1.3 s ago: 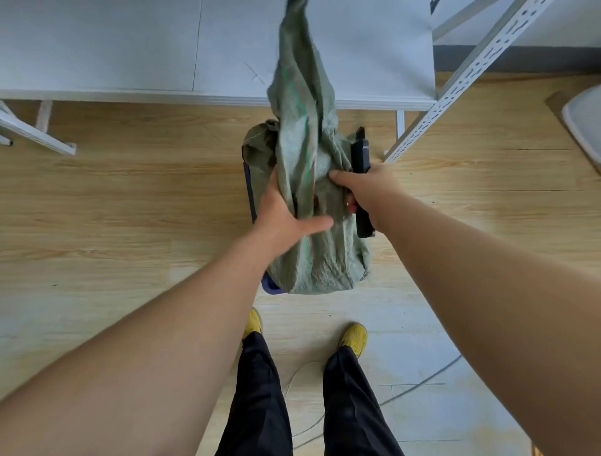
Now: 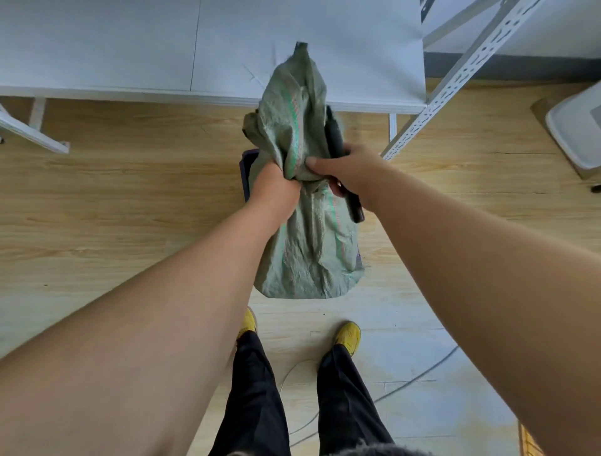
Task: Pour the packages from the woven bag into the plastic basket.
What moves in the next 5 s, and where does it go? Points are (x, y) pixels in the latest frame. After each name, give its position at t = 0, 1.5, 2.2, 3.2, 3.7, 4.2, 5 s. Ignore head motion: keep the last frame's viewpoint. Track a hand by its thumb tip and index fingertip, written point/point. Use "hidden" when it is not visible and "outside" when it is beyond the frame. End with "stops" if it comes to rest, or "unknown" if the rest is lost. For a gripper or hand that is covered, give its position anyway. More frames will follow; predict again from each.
green woven bag: (302, 188) (307, 157) (302, 119) (291, 76) (287, 75) (279, 71) (296, 54)
black utility knife: (344, 167) (360, 130) (362, 93) (360, 39) (355, 25) (367, 17) outside
left hand: (300, 177)/(295, 164) (293, 121)/(273, 104) (290, 75)/(267, 44) outside outside outside (278, 33)/(249, 17)
right hand: (307, 164)/(320, 166) (320, 114)/(335, 113) (320, 58)/(335, 75) (288, 40)/(319, 23) (295, 20)/(325, 6) (310, 12)/outside outside

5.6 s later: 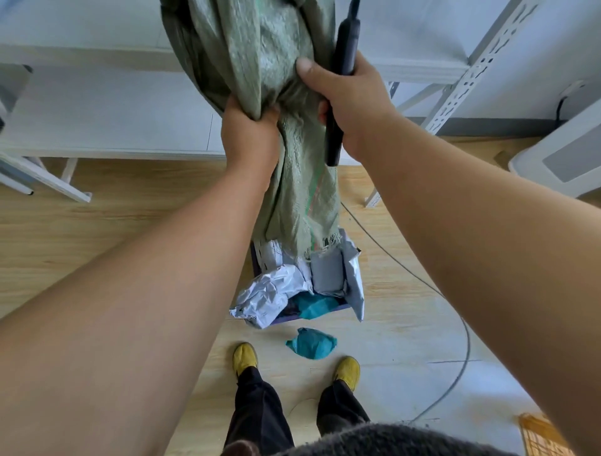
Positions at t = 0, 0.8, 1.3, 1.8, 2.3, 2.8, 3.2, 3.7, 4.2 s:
green woven bag: (291, 127) (304, 92) (307, 56) outside outside outside outside outside (293, 41)
black utility knife: (343, 87) (363, 57) (375, 4) outside outside outside outside outside (346, 87)
left hand: (275, 102)/(255, 89) (280, 2)/outside outside outside outside unknown
right hand: (299, 69)/(317, 72) (314, 28)/(336, 38) outside outside outside outside outside outside (300, 84)/(323, 85)

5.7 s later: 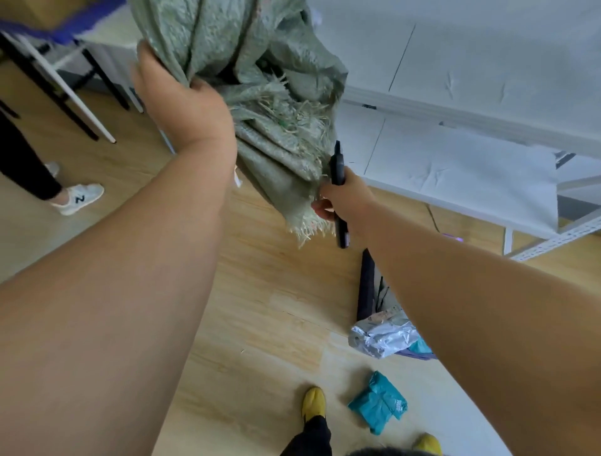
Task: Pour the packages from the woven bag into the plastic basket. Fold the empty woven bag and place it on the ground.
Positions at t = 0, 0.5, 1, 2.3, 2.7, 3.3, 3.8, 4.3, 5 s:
green woven bag: (263, 99) (228, 60) (181, 9) (283, 293) (270, 334) outside (267, 398) (252, 323) (261, 324)
black utility knife: (339, 196) (312, 162) (290, 158) (439, 249) (460, 315) (440, 425) (424, 402) (406, 371) (415, 404)
crumpled light grey package: (383, 334) (383, 334) (383, 334) (383, 334) (383, 334) (383, 334) (383, 334) (383, 334) (401, 328)
right hand: (321, 189)/(319, 175) (296, 144)/(298, 134) (272, 150)/(275, 122) (423, 231)/(416, 232) (442, 305)/(434, 303) (424, 425)/(415, 420) (405, 404)/(393, 387) (391, 367)/(386, 356) (409, 411)/(406, 404)

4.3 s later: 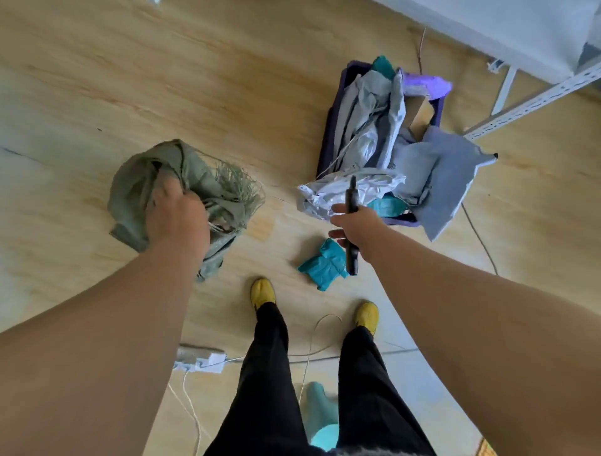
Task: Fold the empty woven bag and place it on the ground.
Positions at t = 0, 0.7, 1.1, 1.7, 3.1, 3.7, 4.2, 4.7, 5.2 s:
green woven bag: (193, 193) (207, 196) stops
black utility knife: (352, 226) (361, 264) (354, 252) (347, 254) (381, 255) (480, 209) (494, 165) (493, 149) (491, 123)
teal package with barcode label: (325, 264) (325, 264) (341, 254) (335, 263) (361, 260) (448, 205) (465, 162) (478, 138) (472, 109)
crumpled light grey package: (346, 192) (356, 189) (352, 193) (342, 195) (371, 178) (410, 132) (430, 104) (404, 116) (389, 113)
left hand: (188, 220)/(184, 209) (338, 214)/(323, 185) (345, 212)/(330, 196) (343, 213)/(329, 199) (367, 204)/(358, 196) (429, 163)/(412, 153) (451, 112)/(444, 104) (406, 134)/(428, 123) (388, 137)/(404, 123)
right hand: (334, 221)/(330, 210) (354, 270)/(353, 265) (351, 264)/(352, 254) (347, 264)/(346, 263) (377, 269)/(379, 265) (477, 224)/(473, 216) (482, 173)/(485, 175) (486, 153)/(492, 151) (484, 129)/(491, 117)

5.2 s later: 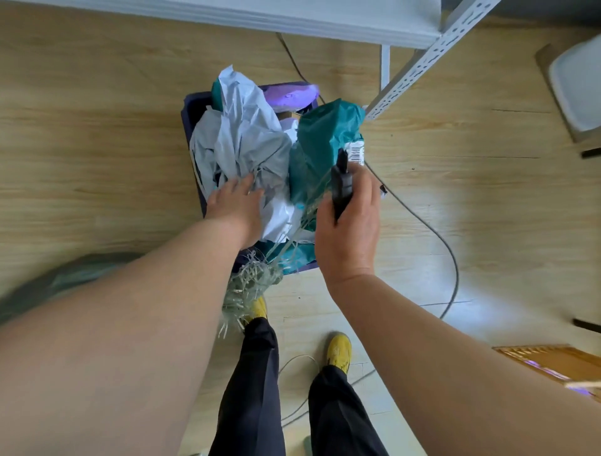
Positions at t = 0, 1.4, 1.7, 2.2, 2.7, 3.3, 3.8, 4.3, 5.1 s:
green woven bag: (80, 275) (80, 275) (80, 275) (80, 275) (80, 275) (132, 351) (170, 357) (182, 338) outside
black utility knife: (341, 186) (288, 180) (314, 183) (329, 192) (331, 258) (322, 306) (330, 334) (319, 337) outside
teal package with barcode label: (324, 150) (260, 158) (268, 144) (296, 149) (302, 149) stops
crumpled light grey package: (255, 150) (245, 169) stops
left hand: (243, 213)/(260, 180) (255, 187)/(278, 158) (269, 179)/(288, 156) (290, 184)/(313, 170) (278, 256)/(287, 246) (259, 311)/(262, 298) (287, 333)/(289, 330) (274, 339)/(276, 329) outside/(306, 413)
right hand: (335, 196)/(339, 177) (290, 198)/(283, 186) (308, 194)/(302, 179) (320, 204)/(316, 196) (318, 255)/(311, 237) (312, 308)/(299, 291) (320, 335)/(306, 323) (312, 339)/(300, 326) outside

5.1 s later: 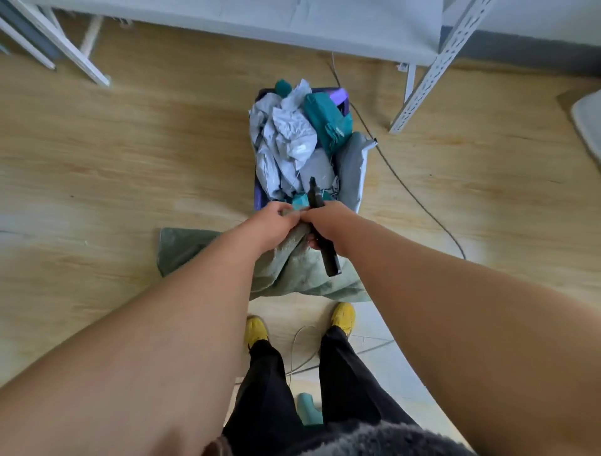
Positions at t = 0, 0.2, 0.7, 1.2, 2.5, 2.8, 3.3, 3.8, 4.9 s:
green woven bag: (286, 268) (297, 259) (248, 207) (302, 74) outside outside outside outside outside
black utility knife: (323, 228) (336, 202) (349, 102) outside outside outside outside outside hidden
left hand: (301, 209)/(294, 205) (326, 215)/(326, 191) (254, 37)/(265, 29) unknown
right hand: (300, 218)/(298, 221) (307, 187)/(304, 190) (268, 80)/(299, 78) unknown

